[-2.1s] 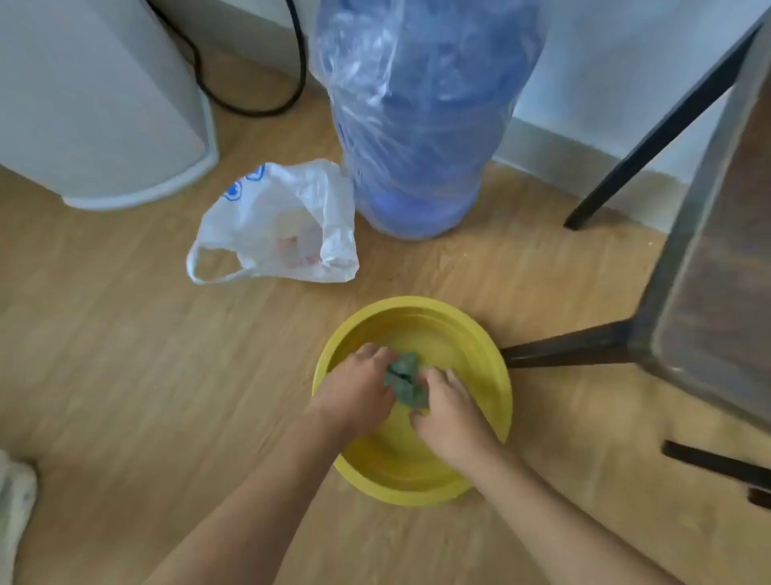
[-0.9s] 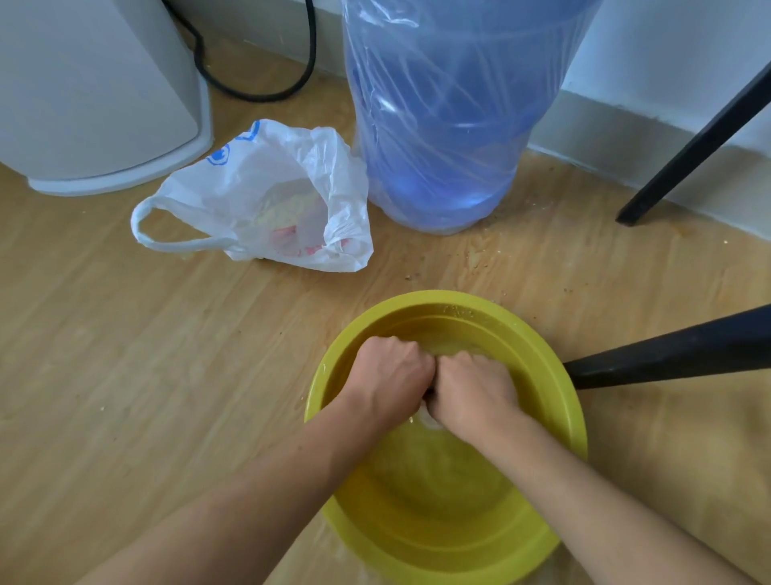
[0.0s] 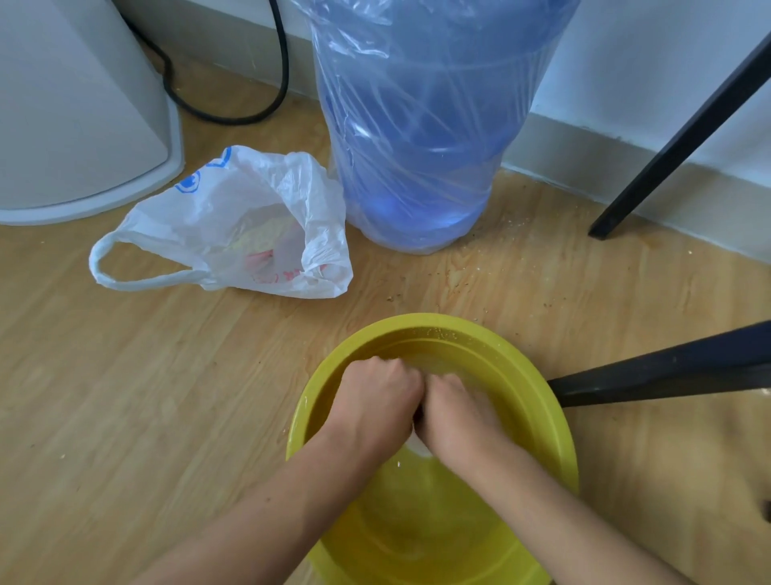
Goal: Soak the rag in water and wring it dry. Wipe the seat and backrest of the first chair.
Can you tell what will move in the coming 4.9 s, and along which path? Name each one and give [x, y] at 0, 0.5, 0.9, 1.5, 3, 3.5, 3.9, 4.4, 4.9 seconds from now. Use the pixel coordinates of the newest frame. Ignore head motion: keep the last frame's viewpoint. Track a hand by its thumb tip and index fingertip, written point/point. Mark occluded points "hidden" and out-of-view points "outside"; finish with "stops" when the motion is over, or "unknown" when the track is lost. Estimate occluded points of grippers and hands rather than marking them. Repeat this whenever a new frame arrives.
green rag: [419, 414] [414, 381] [406, 336] hidden outside outside outside outside hidden
left hand: [390, 386]/[398, 401] [383, 402]/[384, 410] [348, 375]/[377, 285] outside outside outside outside outside outside
right hand: [427, 399]/[419, 403] [420, 407]/[427, 414] [415, 320]/[411, 336] unknown

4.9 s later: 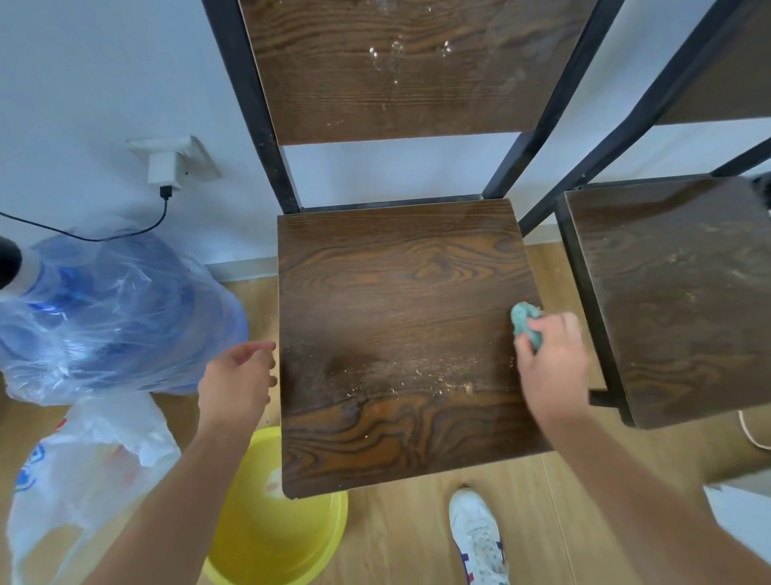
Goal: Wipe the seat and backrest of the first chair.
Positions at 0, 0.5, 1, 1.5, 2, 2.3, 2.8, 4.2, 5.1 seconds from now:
green rag: [525, 322] [309, 361] [443, 308] [308, 389] [496, 373] [298, 399] [394, 440] [487, 431] [299, 301]
left hand: [264, 356]/[279, 347] [234, 368]/[256, 367] [267, 383]/[283, 371] [218, 384]/[244, 382] [230, 373]/[250, 372] [224, 390]/[246, 395] [236, 390]/[251, 388] [274, 393]/[280, 389] [224, 324]/[232, 326]
right hand: [531, 338]/[538, 329] [269, 366]/[251, 369] [454, 319]/[457, 294] [252, 388]/[244, 377] [500, 383]/[506, 367] [293, 431]/[287, 410] [412, 446]/[411, 437] [512, 434]/[511, 428] [331, 307]/[324, 296]

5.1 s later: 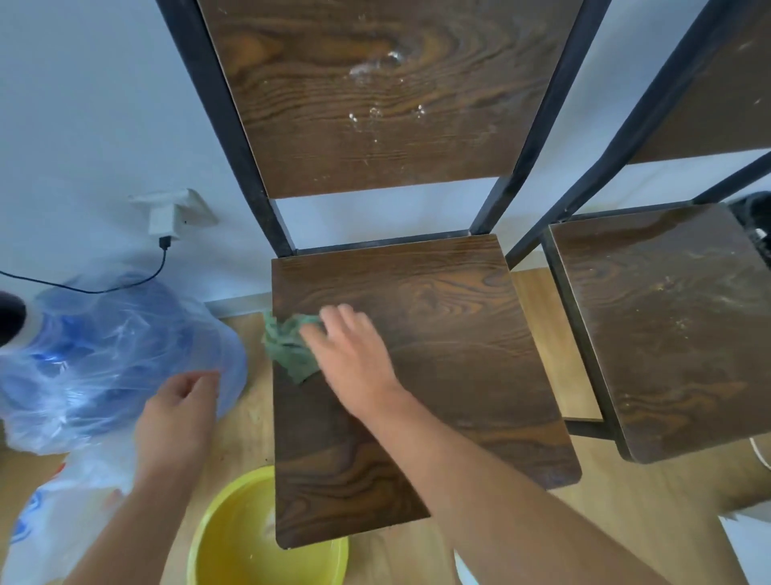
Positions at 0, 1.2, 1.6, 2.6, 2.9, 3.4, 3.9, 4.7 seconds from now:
green rag: [290, 344] [287, 148] [370, 145] [229, 167] [207, 18] [322, 66] [229, 183] [471, 161]
left hand: [215, 372]/[225, 371] outside outside/[225, 20] outside/[222, 50] outside/[224, 52] outside/[220, 59] outside/[225, 56] outside
right hand: [322, 349]/[315, 337] [317, 167]/[315, 164] [387, 161]/[384, 165] [254, 147]/[259, 166] [227, 15]/[240, 46] [332, 81]/[337, 90] [271, 155]/[279, 173] [463, 172]/[469, 164]

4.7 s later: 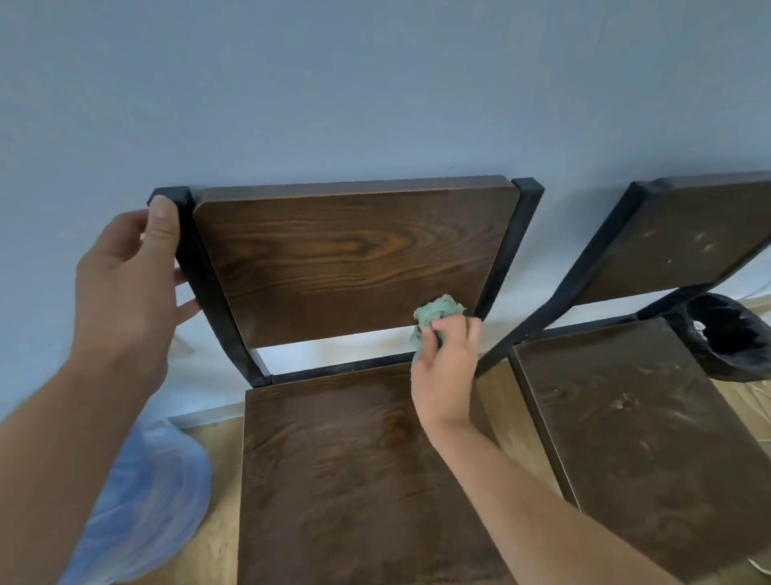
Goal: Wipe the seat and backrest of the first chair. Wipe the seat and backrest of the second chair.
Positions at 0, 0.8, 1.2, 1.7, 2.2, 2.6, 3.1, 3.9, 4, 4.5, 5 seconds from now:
green rag: [436, 316] [408, 200] [471, 283] [456, 316] [218, 355] [551, 376] [707, 393] [587, 392] [669, 375] [603, 416] [696, 416]
left hand: [155, 194]/[192, 217] [159, 203]/[198, 228] [154, 201]/[192, 230] [160, 206]/[199, 234] [151, 204]/[185, 225] [382, 373]/[405, 354] [543, 363]/[513, 362] [539, 362]/[534, 367] [534, 368]/[529, 365] [528, 388]/[513, 374] [552, 397]/[561, 412]
right hand: [429, 324]/[434, 321] [423, 214]/[418, 218] [489, 277]/[491, 277] [467, 319]/[468, 320] [268, 349]/[258, 339] [559, 370]/[559, 352] [738, 395]/[724, 385] [610, 397]/[600, 382] [687, 378]/[681, 363] [612, 448]/[609, 436] [720, 427]/[714, 412]

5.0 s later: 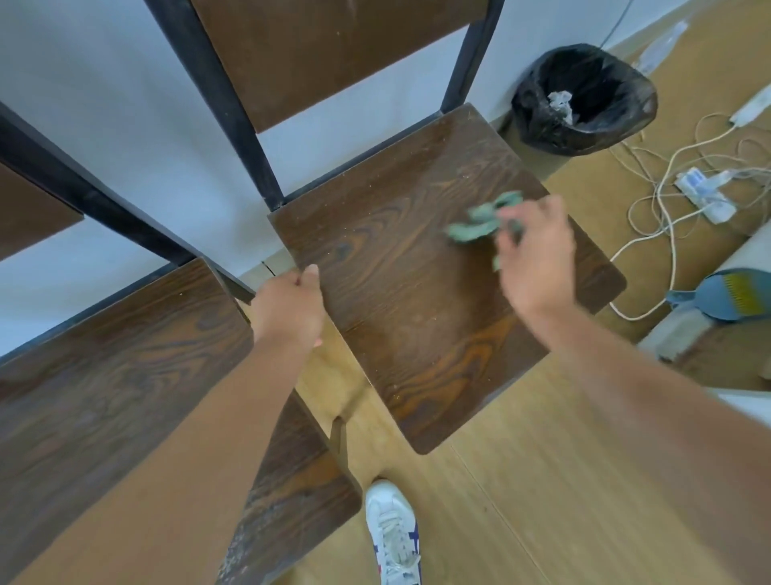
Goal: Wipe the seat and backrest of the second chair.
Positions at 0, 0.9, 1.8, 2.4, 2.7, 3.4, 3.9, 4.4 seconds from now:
green rag: [487, 222] [506, 263] [574, 258] [454, 341] [348, 450] [573, 186] [359, 193] [329, 179]
left hand: [309, 269]/[320, 284] [328, 321]/[319, 317] [345, 320]/[329, 326] [347, 313]/[349, 321] [333, 352]/[342, 342] [353, 301]/[337, 317] [268, 267]/[272, 250] [265, 219]/[251, 211]
right hand: [509, 226]/[504, 210] [529, 260]/[522, 246] [607, 257]/[600, 246] [472, 364]/[466, 355] [372, 452]/[362, 444] [592, 177]/[586, 172] [364, 209]/[362, 201] [349, 176]/[346, 170]

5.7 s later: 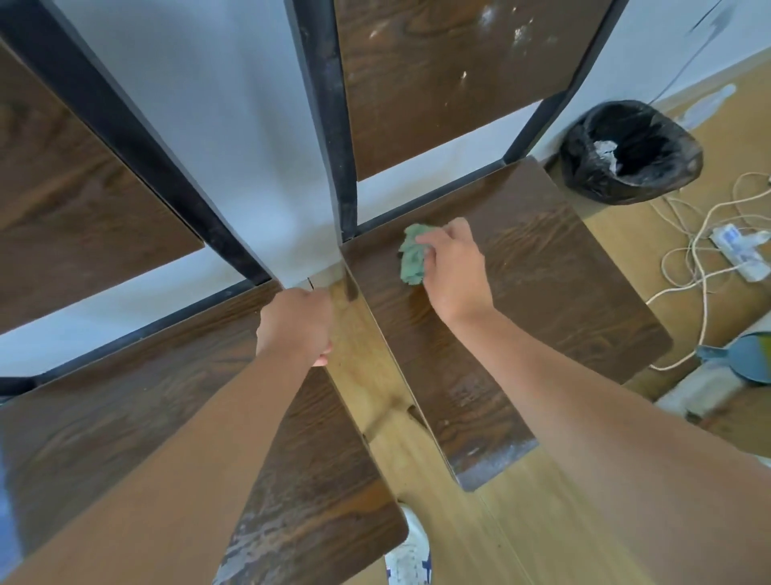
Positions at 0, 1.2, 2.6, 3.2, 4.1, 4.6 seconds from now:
green rag: [416, 252] [485, 399] [478, 234] [514, 16] [535, 59] [498, 53]
left hand: [316, 311]/[326, 313] [331, 360]/[332, 352] [312, 112]/[256, 56] outside outside outside
right hand: [428, 244]/[424, 232] [494, 400]/[483, 394] [474, 236]/[479, 217] [517, 15]/outside [550, 49]/[565, 35] [515, 35]/[521, 22]

